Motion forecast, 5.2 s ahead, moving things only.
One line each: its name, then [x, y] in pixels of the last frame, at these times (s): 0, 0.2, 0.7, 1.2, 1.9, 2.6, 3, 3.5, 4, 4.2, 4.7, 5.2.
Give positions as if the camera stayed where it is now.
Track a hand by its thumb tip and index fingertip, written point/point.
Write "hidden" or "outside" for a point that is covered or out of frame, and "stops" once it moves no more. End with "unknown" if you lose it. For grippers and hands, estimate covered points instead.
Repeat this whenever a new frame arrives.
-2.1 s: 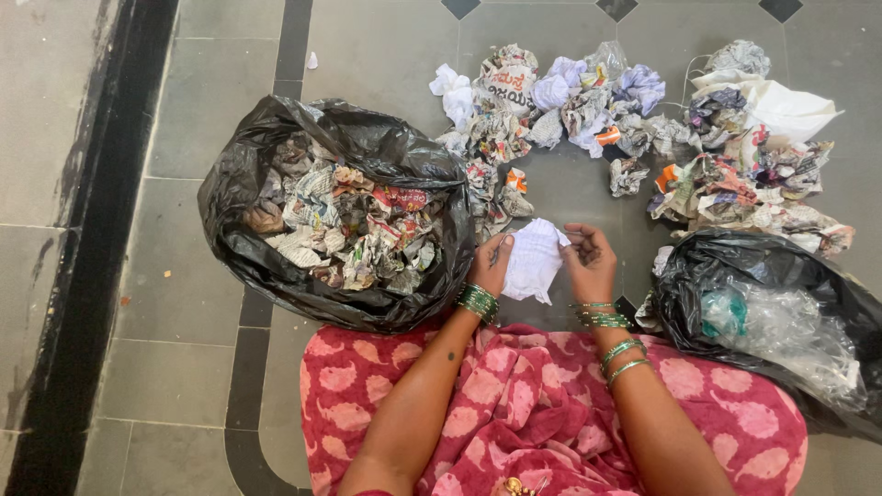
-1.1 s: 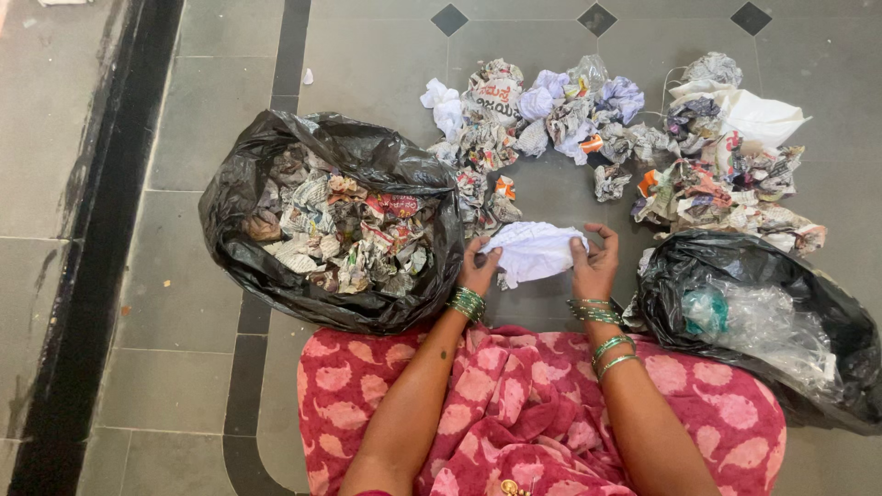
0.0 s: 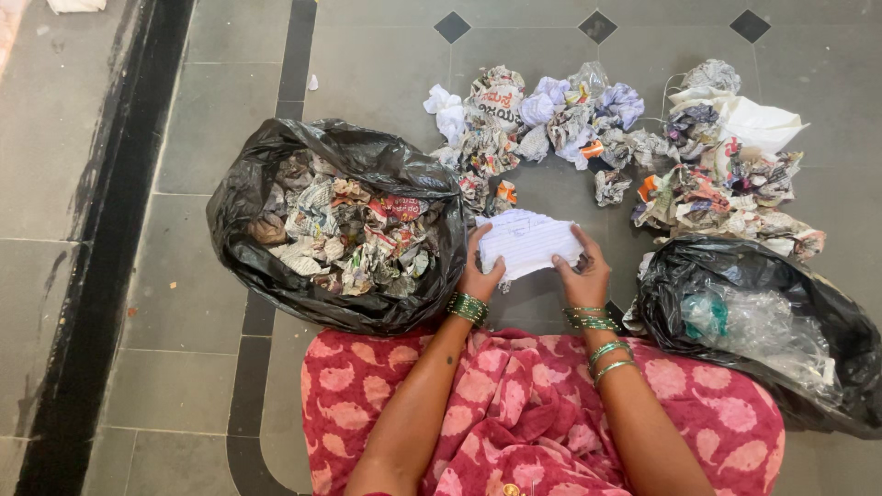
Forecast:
white lined paper sheet: [528, 242] [528, 243] [519, 234] [514, 256] [532, 274] [519, 271] [516, 269] [510, 273] [470, 265] [430, 253] hidden hidden
left hand: [501, 261]/[490, 225] [500, 261]/[485, 221] [511, 255]/[497, 225] [508, 258]/[506, 248] [525, 275]/[527, 263] [518, 263]/[526, 261] [514, 266]/[522, 259] [510, 269]/[516, 258] [483, 265]/[489, 267] [437, 251]/[447, 251] [337, 221]/[322, 190] [353, 234]/[331, 197]
right hand: [554, 257]/[573, 226] [554, 258]/[575, 224] [528, 272]/[543, 228] [515, 287]/[518, 253] [539, 273]/[536, 249] [525, 271]/[512, 248] [519, 278]/[509, 254] [520, 294]/[507, 254] [474, 270]/[456, 248] [439, 277]/[422, 232] [473, 281]/[455, 244] [651, 218]/[656, 189]

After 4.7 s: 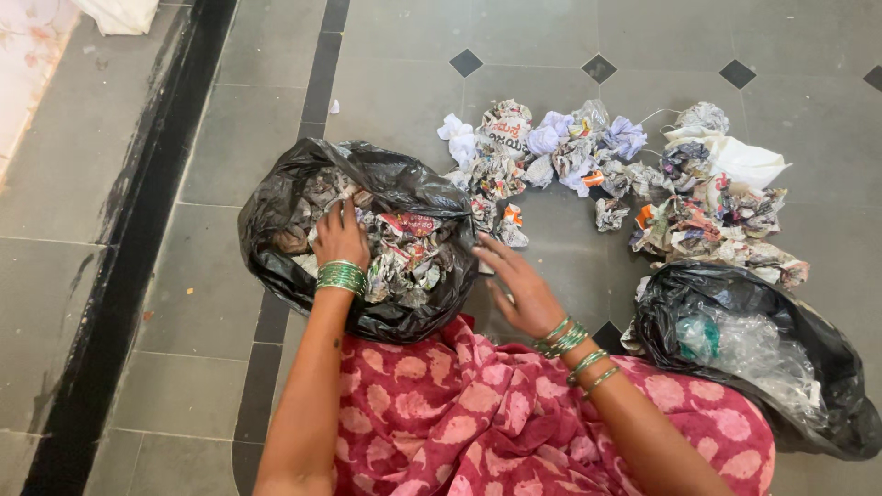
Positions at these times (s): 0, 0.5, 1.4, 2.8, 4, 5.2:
small newspaper piece with orange print: hidden hidden [596, 253] [545, 276] [533, 287] [534, 295]
left hand: [361, 228]/[350, 199] [373, 243]/[355, 207] [524, 297]/[526, 272] [517, 277]/[510, 272] [514, 269]/[512, 263] [502, 266]/[502, 261]
right hand: [491, 285]/[477, 247] [654, 240]/[659, 213] [602, 260]/[594, 241] [546, 288]/[556, 276] [569, 274]/[544, 277] [548, 283]/[544, 285]

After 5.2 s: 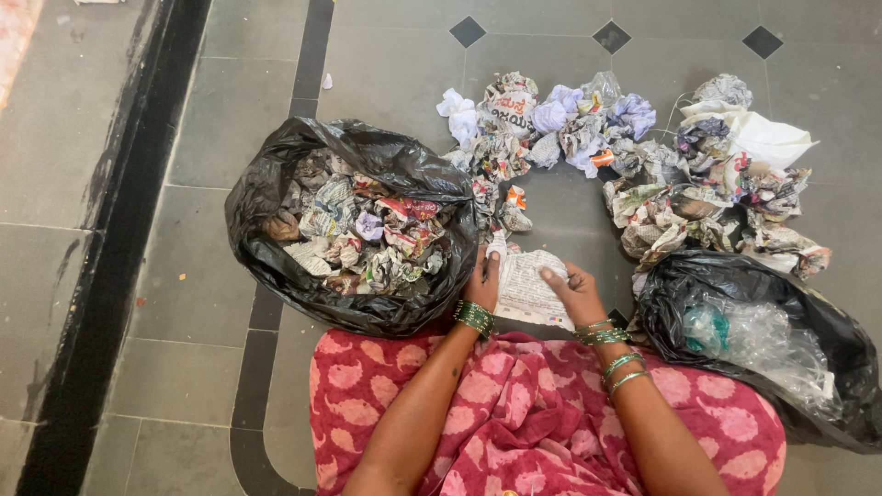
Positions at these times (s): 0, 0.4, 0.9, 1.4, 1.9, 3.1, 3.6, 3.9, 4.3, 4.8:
small newspaper piece with orange print: [529, 285] [530, 279] [545, 272] [523, 262] [529, 278] [529, 272] [519, 277] [535, 277] [539, 277] [539, 266]
left hand: [496, 255]/[497, 249] [502, 269]/[511, 262] [523, 278]/[514, 264] [519, 267]/[512, 255] [517, 273]/[528, 264] [525, 275]/[527, 259] [520, 275]/[517, 259] [533, 280]/[531, 263] [531, 277]/[532, 269] [543, 282]/[537, 260]
right hand: [544, 274]/[540, 275] [561, 273]/[551, 273] [548, 274]/[568, 256] [524, 295]/[529, 274] [530, 282]/[538, 270] [533, 280]/[535, 269] [514, 301]/[519, 261] [540, 283]/[538, 269] [534, 281]/[546, 266] [544, 277]/[547, 270]

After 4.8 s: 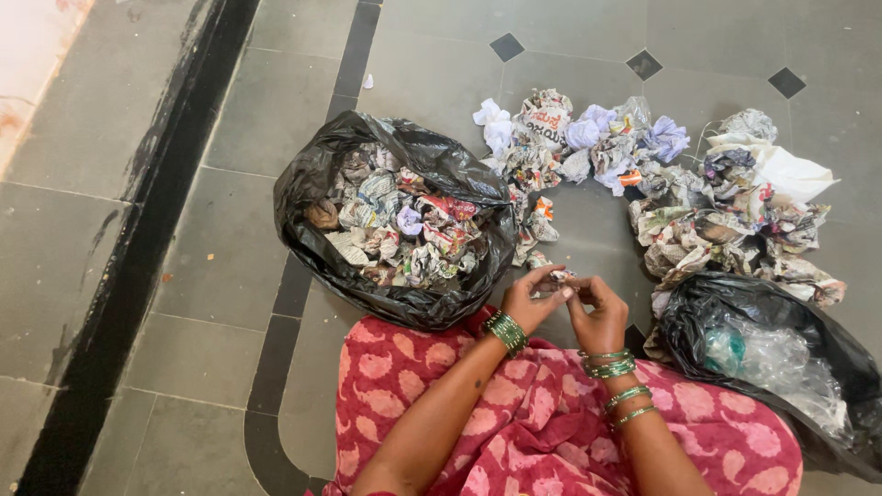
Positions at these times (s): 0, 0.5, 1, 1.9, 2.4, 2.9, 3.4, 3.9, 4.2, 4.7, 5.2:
small newspaper piece with orange print: [560, 278] [491, 243] hidden hidden [355, 220] stops
newspaper sheet with red and yellow advert: [677, 258] [677, 258] [677, 258] [640, 255] [572, 286] [547, 266] [563, 300] [566, 294] [556, 299] [552, 281] [560, 282]
left hand: [565, 293]/[560, 271] [489, 243]/[490, 227] [369, 217]/[363, 206] [389, 193]/[380, 177] [557, 302]/[548, 269] [516, 266]/[528, 271] [534, 279]/[540, 285] [536, 293]/[531, 276] [538, 271]/[533, 259] [520, 265]/[523, 266] [538, 273]/[538, 267]
right hand: [568, 287]/[571, 280] [545, 281]/[545, 270] [624, 272]/[625, 248] [644, 266]/[657, 250] [582, 305]/[591, 279] [576, 291]/[602, 255] [573, 294]/[608, 254] [608, 275]/[617, 265] [591, 281]/[584, 274] [581, 288]/[585, 267] [576, 292]/[586, 260]

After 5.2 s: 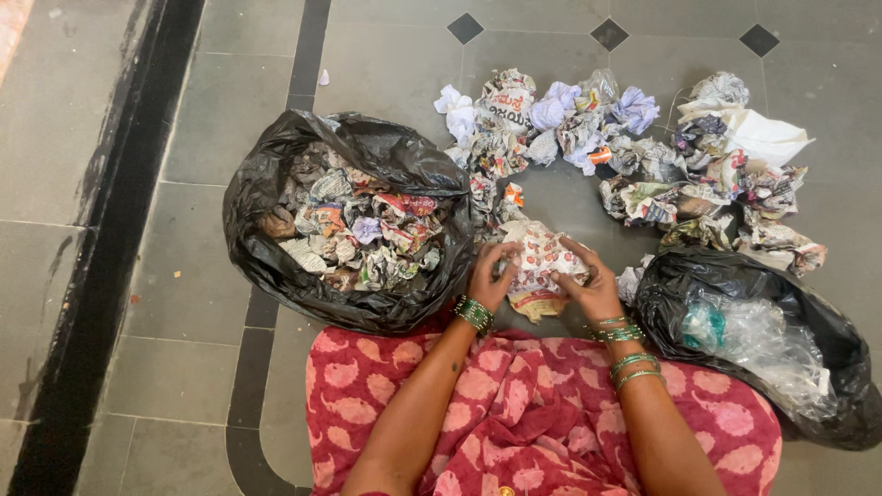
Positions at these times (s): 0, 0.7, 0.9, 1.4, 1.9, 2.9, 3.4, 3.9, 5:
newspaper sheet with red and yellow advert: [537, 269] [537, 281] [541, 290] [537, 270] [551, 265] [512, 273] [526, 276] [523, 289] [494, 288]
left hand: [516, 260]/[516, 254] [530, 270]/[511, 247] [541, 286]/[534, 270] [517, 260]/[516, 254] [512, 261]/[506, 252] [504, 268]/[507, 249] [531, 274]/[530, 258] [530, 281]/[536, 263] [509, 287]/[514, 274]
right hand: [555, 277]/[564, 243] [557, 268]/[556, 263] [567, 264]/[567, 260] [543, 276]/[556, 250] [569, 266]/[587, 239] [515, 315]/[520, 261] [540, 291]/[536, 267] [521, 308]/[514, 264] [556, 259]/[556, 292]

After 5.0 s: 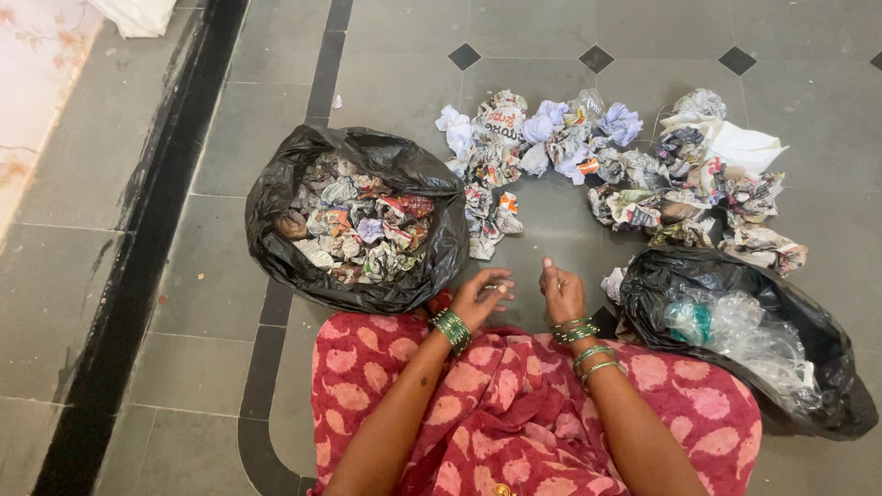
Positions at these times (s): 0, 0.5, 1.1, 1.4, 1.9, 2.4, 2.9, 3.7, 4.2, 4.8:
newspaper sheet with red and yellow advert: [489, 289] [479, 285] [376, 254] [363, 236] hidden hidden hidden hidden [358, 236] [358, 236]
black garbage bag of paper waste: [357, 219] [357, 219] [357, 219] [357, 219] [354, 235] [376, 235] [360, 226] stops
tiny crumpled newspaper scrap: hidden hidden [485, 293] [485, 293] [485, 293] [485, 293] [485, 293] [497, 282] [519, 263] [531, 254]
crumpled newspaper wad: [484, 242] [484, 242] [484, 242] [484, 242] [484, 242] [484, 242] [484, 242] [484, 242] [485, 241] [508, 267]
left hand: [503, 287]/[508, 276] [498, 279]/[505, 270] [406, 264]/[393, 235] [367, 241]/[336, 212] [413, 244]/[382, 204] [417, 237]/[395, 208] [387, 233]/[371, 201] [400, 218]/[379, 168] [492, 278]/[494, 251] [495, 269]/[494, 262]
right hand: [547, 260]/[548, 292] [537, 270]/[541, 296] [472, 208]/[454, 202] [374, 208]/[366, 185] [425, 219]/[420, 183] [486, 165]/[490, 169] [483, 192]/[491, 164] [503, 316]/[493, 291] [515, 294]/[512, 268] [518, 288]/[523, 258]

